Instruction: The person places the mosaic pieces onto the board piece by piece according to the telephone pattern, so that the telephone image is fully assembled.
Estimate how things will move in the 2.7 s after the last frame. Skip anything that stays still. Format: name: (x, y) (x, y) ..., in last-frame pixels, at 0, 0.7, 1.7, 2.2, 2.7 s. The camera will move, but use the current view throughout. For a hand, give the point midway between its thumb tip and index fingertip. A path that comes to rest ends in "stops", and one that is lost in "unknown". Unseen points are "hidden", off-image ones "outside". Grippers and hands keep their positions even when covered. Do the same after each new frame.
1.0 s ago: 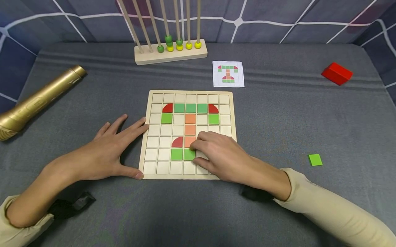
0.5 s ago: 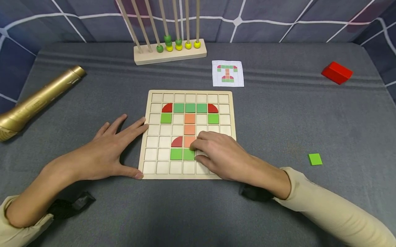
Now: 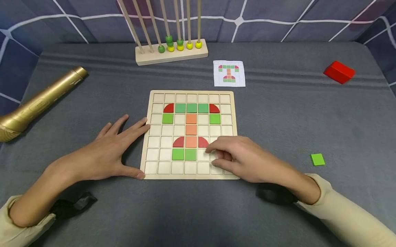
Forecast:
light green square mosaic tile: (318, 159) (318, 159) (300, 147) (297, 146) (266, 146)
right hand: (209, 161) (304, 154) (302, 151) (300, 152) (273, 153)

